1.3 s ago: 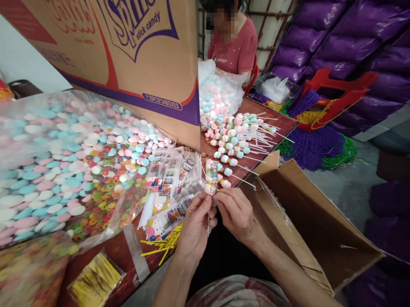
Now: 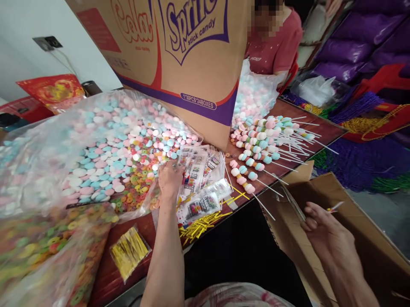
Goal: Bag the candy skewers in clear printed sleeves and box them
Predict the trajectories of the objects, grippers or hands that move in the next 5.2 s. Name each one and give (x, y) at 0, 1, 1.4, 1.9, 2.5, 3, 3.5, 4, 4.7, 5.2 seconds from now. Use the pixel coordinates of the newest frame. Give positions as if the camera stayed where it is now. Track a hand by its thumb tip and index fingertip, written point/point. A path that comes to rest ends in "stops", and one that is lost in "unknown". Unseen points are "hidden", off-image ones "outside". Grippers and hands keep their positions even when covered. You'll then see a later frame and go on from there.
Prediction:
clear printed sleeve: (180, 165) (223, 179) (225, 185) (226, 192) (225, 189) (229, 192) (221, 182) (219, 181) (215, 181) (211, 182)
pink and white candy skewer: (242, 177) (242, 177) (242, 177) (242, 177) (242, 177) (242, 177) (242, 177) (265, 182) (249, 192) (242, 190)
left hand: (181, 166)/(178, 162) (223, 181)/(218, 182) (228, 183)/(222, 183) (213, 183)/(219, 184) (230, 187)/(227, 189) (230, 185)/(231, 186) (214, 174)/(215, 180) (209, 172)/(212, 177) (218, 171)/(216, 177) (217, 171)/(217, 177)
right hand: (315, 204)/(311, 203) (225, 187)/(226, 192) (235, 188)/(236, 200) (244, 191)/(248, 209) (243, 190)/(244, 200) (247, 190)/(249, 208) (256, 197)/(256, 198) (288, 203)/(284, 205) (280, 207)/(273, 209) (266, 205)/(261, 207)

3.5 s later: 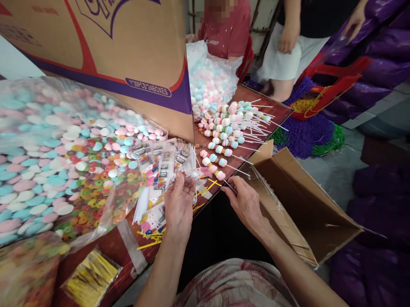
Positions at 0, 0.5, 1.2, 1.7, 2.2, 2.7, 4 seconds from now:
clear printed sleeve: (189, 177) (188, 177) (182, 178) (178, 180) (181, 176) (181, 174) (186, 176)
pink and white candy skewer: (213, 168) (228, 170) (215, 183) (209, 181) (203, 182) (199, 180) (194, 183)
left hand: (181, 171)/(183, 176) (176, 169)/(180, 174) (183, 167)/(183, 173) (182, 167)/(185, 172) (192, 169)/(194, 171) (199, 169)/(202, 173) (189, 169)/(196, 173)
right hand: (226, 185)/(226, 185) (251, 184)/(249, 186) (245, 190)/(239, 192) (233, 191)/(230, 194) (221, 194)/(215, 195) (214, 191)/(212, 196) (211, 198)/(200, 194)

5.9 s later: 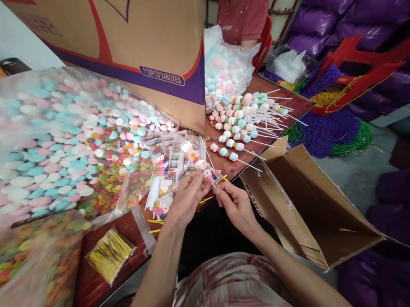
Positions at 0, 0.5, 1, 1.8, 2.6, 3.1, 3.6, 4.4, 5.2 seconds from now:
clear printed sleeve: (196, 159) (184, 163) (175, 168) (166, 172) (181, 161) (196, 154) (210, 161) (212, 159) (209, 202)
pink and white candy skewer: (197, 160) (185, 165) (176, 170) (166, 173) (181, 163) (196, 156) (210, 162) (212, 161) (210, 200)
gold twist tie: hidden hidden hidden (210, 162) (207, 158) (197, 174) (204, 182) (209, 178) (223, 163)
left hand: (205, 169)/(213, 170) (205, 184)/(208, 177) (187, 187)/(192, 182) (175, 190)/(173, 199) (187, 178)/(179, 179) (203, 174)/(196, 174) (206, 177)/(203, 181) (212, 178)/(211, 177) (194, 171)/(213, 183)
right hand: (216, 188)/(218, 202) (207, 186)/(206, 198) (196, 193)/(195, 205) (210, 190)/(208, 196) (212, 170)/(210, 168) (204, 170)/(210, 168) (208, 181)/(210, 183) (215, 175)/(219, 183) (222, 175)/(221, 184)

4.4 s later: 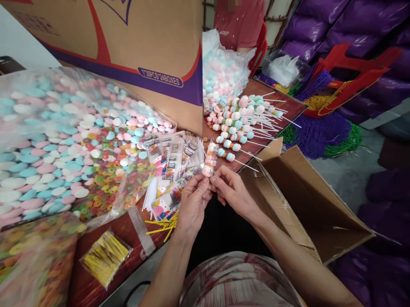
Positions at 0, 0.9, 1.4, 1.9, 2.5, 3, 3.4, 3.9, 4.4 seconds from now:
clear printed sleeve: (209, 159) (207, 201) (229, 163) hidden hidden hidden hidden hidden hidden
pink and white candy skewer: (209, 161) (208, 200) (230, 165) hidden hidden hidden hidden hidden hidden
gold twist tie: (207, 178) (220, 163) hidden hidden hidden hidden hidden hidden hidden
clear printed sleeve: hidden hidden hidden (153, 152) (202, 162) (214, 162) (227, 167) (219, 176) (214, 174)
left hand: (210, 178)/(209, 177) (192, 171)/(210, 183) (246, 182)/(251, 188) (157, 157)/(153, 153) (198, 160)/(201, 162) (210, 166)/(209, 171) (218, 166)/(225, 166) (219, 168)/(219, 170) (209, 165)/(210, 168)
right hand: (213, 175)/(217, 183) (220, 175)/(219, 184) (241, 194)/(240, 206) (265, 181)/(261, 179) (210, 173)/(208, 171) (218, 169)/(220, 174) (231, 167)/(235, 173) (230, 170)/(229, 180) (230, 167)/(236, 182)

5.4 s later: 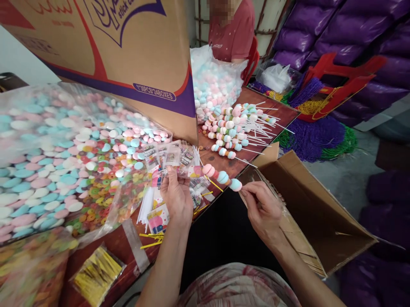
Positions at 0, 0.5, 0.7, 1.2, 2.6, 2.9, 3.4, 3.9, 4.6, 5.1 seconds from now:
clear printed sleeve: (181, 173) (178, 177) (177, 177) (182, 179) (191, 171) (194, 170) (198, 167) (193, 174) (191, 170) (191, 170)
pink and blue candy skewer: (222, 177) (216, 185) (215, 184) (212, 186) (206, 183) (209, 183) (211, 179) (208, 184) (203, 183) (203, 184)
left hand: (172, 164)/(176, 171) (175, 166)/(178, 176) (174, 166)/(176, 178) (182, 167)/(185, 177) (202, 173)/(207, 175) (207, 173)/(212, 178) (210, 174)/(218, 178) (199, 161)/(201, 169) (197, 165)/(202, 171) (195, 166)/(201, 173)
right hand: (245, 191)/(241, 192) (239, 192)/(236, 194) (241, 192)/(236, 193) (236, 198)/(229, 196) (221, 197)/(220, 201) (222, 196)/(222, 199) (225, 191)/(221, 195) (227, 193)/(221, 197) (217, 197)/(217, 204) (216, 201)/(206, 182)

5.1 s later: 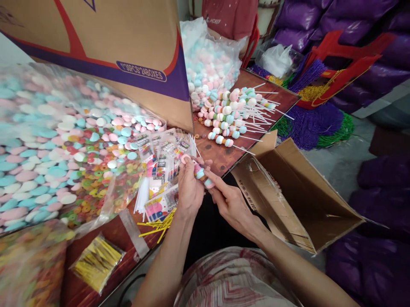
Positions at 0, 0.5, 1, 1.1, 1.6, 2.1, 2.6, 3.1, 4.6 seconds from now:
clear printed sleeve: (185, 159) (187, 158) (187, 159) (187, 158) (187, 159) (193, 158) (190, 161) (190, 161) (197, 155)
pink and blue candy skewer: (199, 172) (200, 171) (201, 170) (200, 169) (196, 167) (198, 163) (196, 166) (194, 165) (198, 157)
left hand: (189, 154)/(196, 162) (201, 158)/(203, 164) (204, 159)/(204, 165) (206, 160)/(205, 166) (201, 156)/(203, 163) (190, 154)/(201, 159) (191, 151)/(196, 158) (193, 154)/(200, 161) (201, 163)/(201, 168)
right hand: (212, 189)/(202, 170) (214, 183)/(202, 167) (224, 189)/(204, 172) (222, 189)/(202, 171) (217, 188)/(208, 171) (215, 185)/(208, 172) (214, 181)/(212, 188) (211, 186)/(202, 180) (214, 182)/(206, 165)

